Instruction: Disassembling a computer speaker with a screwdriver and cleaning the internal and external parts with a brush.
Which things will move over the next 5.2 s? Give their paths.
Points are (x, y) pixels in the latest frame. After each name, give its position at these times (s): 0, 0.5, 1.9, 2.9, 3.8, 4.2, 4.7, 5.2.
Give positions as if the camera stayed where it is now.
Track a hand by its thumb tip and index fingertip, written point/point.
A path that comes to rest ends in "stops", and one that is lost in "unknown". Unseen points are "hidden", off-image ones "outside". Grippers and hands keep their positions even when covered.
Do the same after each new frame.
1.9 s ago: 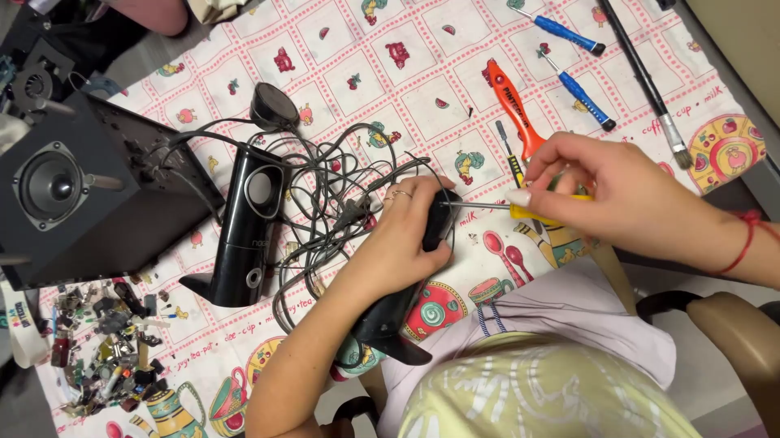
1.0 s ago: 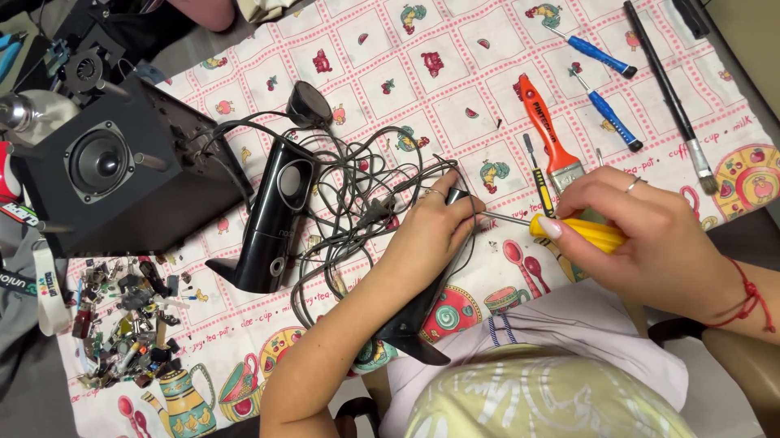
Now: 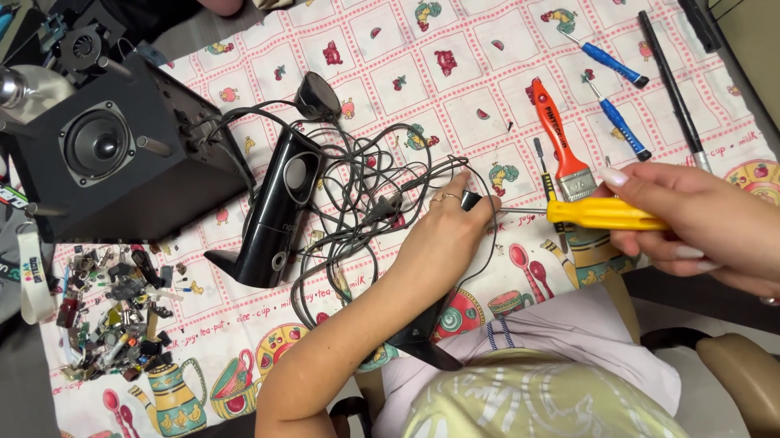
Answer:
black satellite speaker with cable: (439, 288) (440, 292) (445, 294) (426, 286) (440, 297) (450, 302) (432, 289) (422, 282)
yellow-handled screwdriver: (579, 213) (566, 218) (568, 222) (568, 251) (588, 249) (591, 251) (575, 260) (576, 231)
left hand: (475, 225)/(490, 202) (464, 228)/(495, 198) (462, 230)/(496, 189) (470, 267)/(493, 178) (494, 248)/(522, 220) (499, 242)/(523, 223) (491, 235)/(502, 202) (479, 238)/(487, 199)
right hand: (617, 186)/(599, 207) (613, 244)/(589, 200) (592, 237)/(582, 215) (599, 274)/(578, 255) (594, 205)/(572, 234) (601, 207)/(589, 234) (585, 217)/(574, 246) (611, 262)/(620, 248)

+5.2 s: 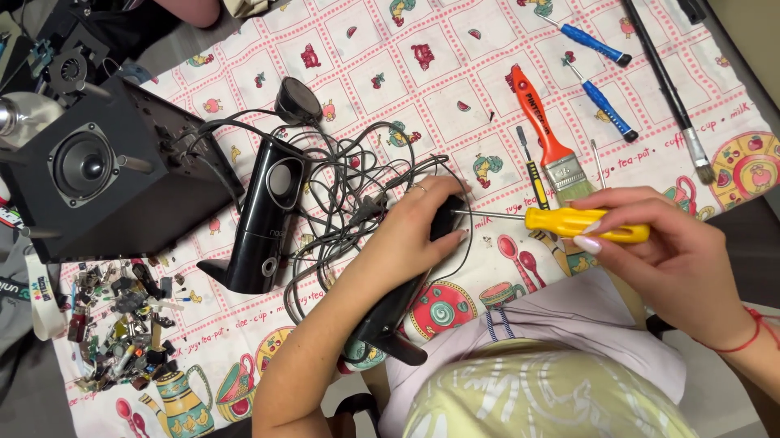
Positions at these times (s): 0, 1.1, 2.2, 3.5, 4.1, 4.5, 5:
black satellite speaker with cable: (406, 282) (414, 275) (419, 282) (430, 298) stops
yellow-handled screwdriver: (555, 220) (613, 221) (554, 240) (561, 244) (553, 252) (563, 244) (559, 248)
left hand: (460, 233)/(465, 194) (465, 261)/(471, 194) (470, 257)/(468, 188) stops
right hand: (592, 250)/(599, 235) (663, 244)/(689, 242) (590, 270)/(583, 266) (567, 278)/(569, 242) (586, 285)/(560, 267) (573, 222)/(550, 247) (557, 293)/(572, 213)

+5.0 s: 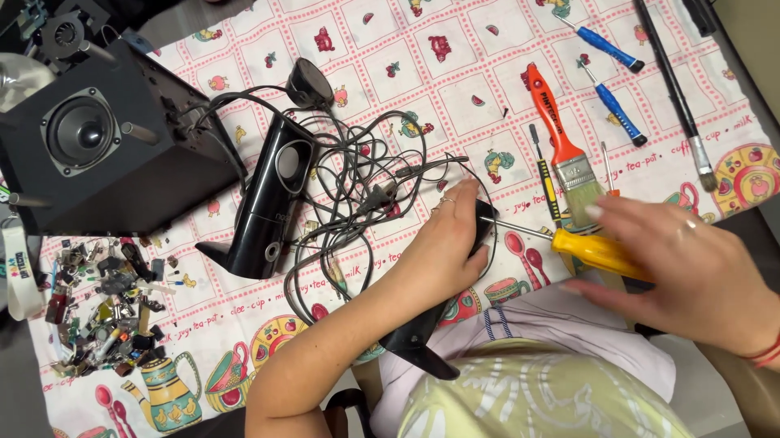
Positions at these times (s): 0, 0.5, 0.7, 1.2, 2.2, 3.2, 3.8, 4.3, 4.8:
black satellite speaker with cable: (440, 296) (440, 297) (441, 299) (443, 294) (437, 286) (444, 248) (429, 240) stops
yellow-handled screwdriver: (576, 245) (572, 242) (576, 252) (572, 240) (585, 266) (594, 269) (549, 244) (509, 278) (496, 285)
left hand: (484, 248)/(477, 184) (486, 251)/(481, 186) (485, 249)/(481, 186) (485, 248)/(478, 185) (478, 248)/(487, 194) (475, 207)/(458, 160) (428, 181)/(429, 132) (422, 173)/(428, 131) (413, 163)/(419, 144)
right hand: (571, 290)/(593, 211) (569, 250)/(570, 263) (574, 234)/(578, 289) (572, 282)/(592, 233) (582, 238)/(537, 271) (597, 271)/(560, 255) (536, 268)/(536, 238) (476, 333)/(491, 251) (465, 338)/(482, 249)

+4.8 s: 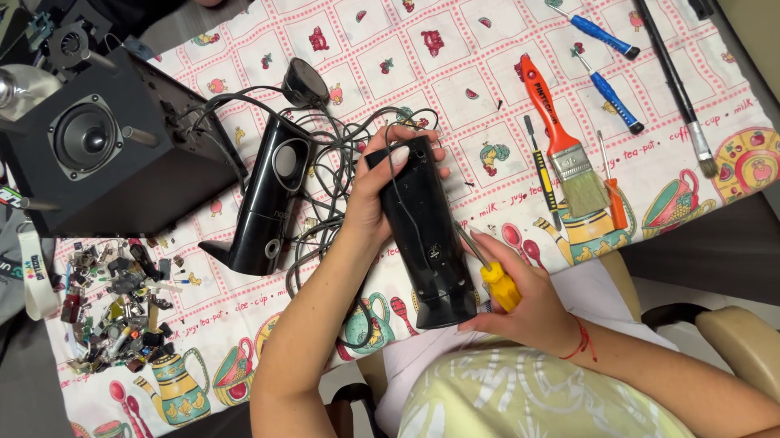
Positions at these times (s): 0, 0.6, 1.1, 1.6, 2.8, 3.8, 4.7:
black satellite speaker with cable: (423, 231) (422, 237) (422, 239) (421, 242) (422, 250) (423, 234) (428, 240)
yellow-handled screwdriver: (492, 275) (489, 283) (521, 246) (536, 238) (552, 238) (553, 312) (540, 290)
left hand: (405, 155)/(411, 136) (393, 168)/(415, 129) (407, 170)/(418, 133) (393, 168)/(426, 133) (408, 167)/(443, 148) (391, 144)/(417, 135) (424, 174)/(414, 149)
right hand: (462, 328)/(478, 240) (460, 332)/(474, 243) (515, 271)/(514, 224) (540, 255)/(533, 225) (555, 260)/(550, 228) (575, 329)/(545, 305) (587, 299)/(574, 305)

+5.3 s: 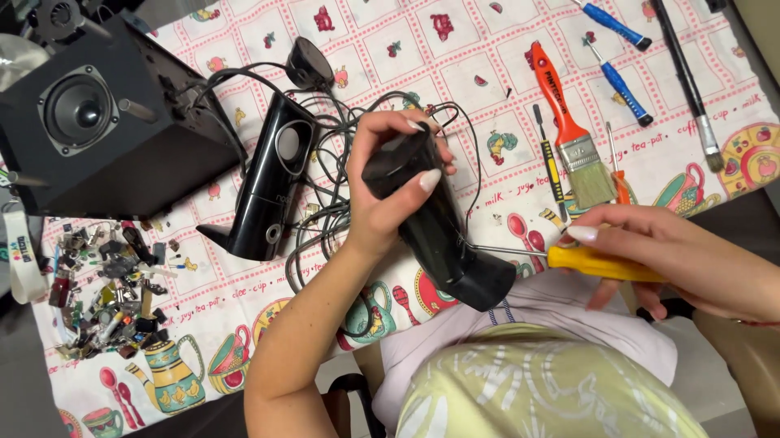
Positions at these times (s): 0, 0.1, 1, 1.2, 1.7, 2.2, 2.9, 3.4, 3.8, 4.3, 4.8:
black satellite speaker with cable: (433, 225) (433, 224) (464, 247) (467, 268) (486, 291) (512, 304) (508, 300) (518, 299) (519, 305) (464, 277) (415, 264)
yellow-handled screwdriver: (568, 258) (564, 255) (557, 268) (560, 260) (559, 273) (556, 274) (557, 269) (554, 273) (552, 276) (554, 281) (540, 277)
left hand: (430, 175)/(412, 135) (429, 179)/(411, 139) (470, 245)/(445, 196) (480, 282)/(459, 238) (508, 308)/(499, 273) (546, 327)/(533, 285) (544, 319)/(528, 280) (554, 330)/(538, 278) (554, 327)/(543, 280) (476, 302)/(427, 249) (429, 263)/(404, 221)
right hand: (581, 236)/(559, 251) (588, 251)/(566, 245) (600, 283)/(582, 260) (601, 249)/(570, 252) (585, 297)/(566, 261) (558, 259)/(553, 273) (579, 271)/(579, 272) (581, 295)/(571, 288) (592, 252)/(559, 267) (578, 311)/(566, 280) (583, 293)/(549, 280)

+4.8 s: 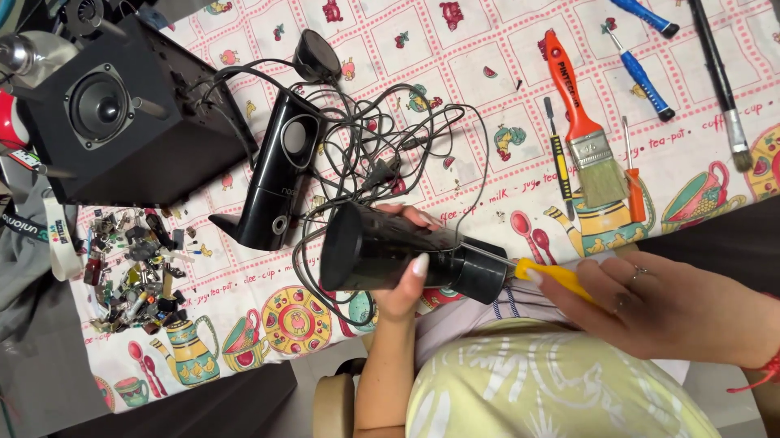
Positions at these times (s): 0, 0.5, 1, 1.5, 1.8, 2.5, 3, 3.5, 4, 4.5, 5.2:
black satellite speaker with cable: (408, 255) (427, 267) (415, 262) (433, 268) (415, 262) (425, 267) (416, 267) (417, 268) (403, 266) (366, 264) (370, 263)
yellow-handled screwdriver: (537, 273) (547, 270) (537, 269) (547, 262) (540, 273) (545, 269) (543, 255) (538, 266) (543, 267) (609, 242) (611, 208)
left hand: (422, 255)/(399, 213) (450, 266)/(420, 227) (435, 262)/(410, 223) (457, 271)/(429, 227) (436, 262)/(409, 223) (447, 268)/(417, 231) (437, 267)/(408, 228) (438, 268)/(410, 228) (413, 261)/(389, 229) (346, 270)/(347, 226) (355, 264)/(355, 219)
right hand: (581, 291)/(545, 277) (579, 253)/(534, 283) (578, 310)/(548, 279) (553, 273)/(551, 261) (573, 302)/(556, 292) (559, 312)/(554, 268) (578, 239)/(560, 259) (571, 296)/(563, 259) (568, 295)/(570, 266) (683, 232)/(668, 217) (666, 210)/(666, 190)

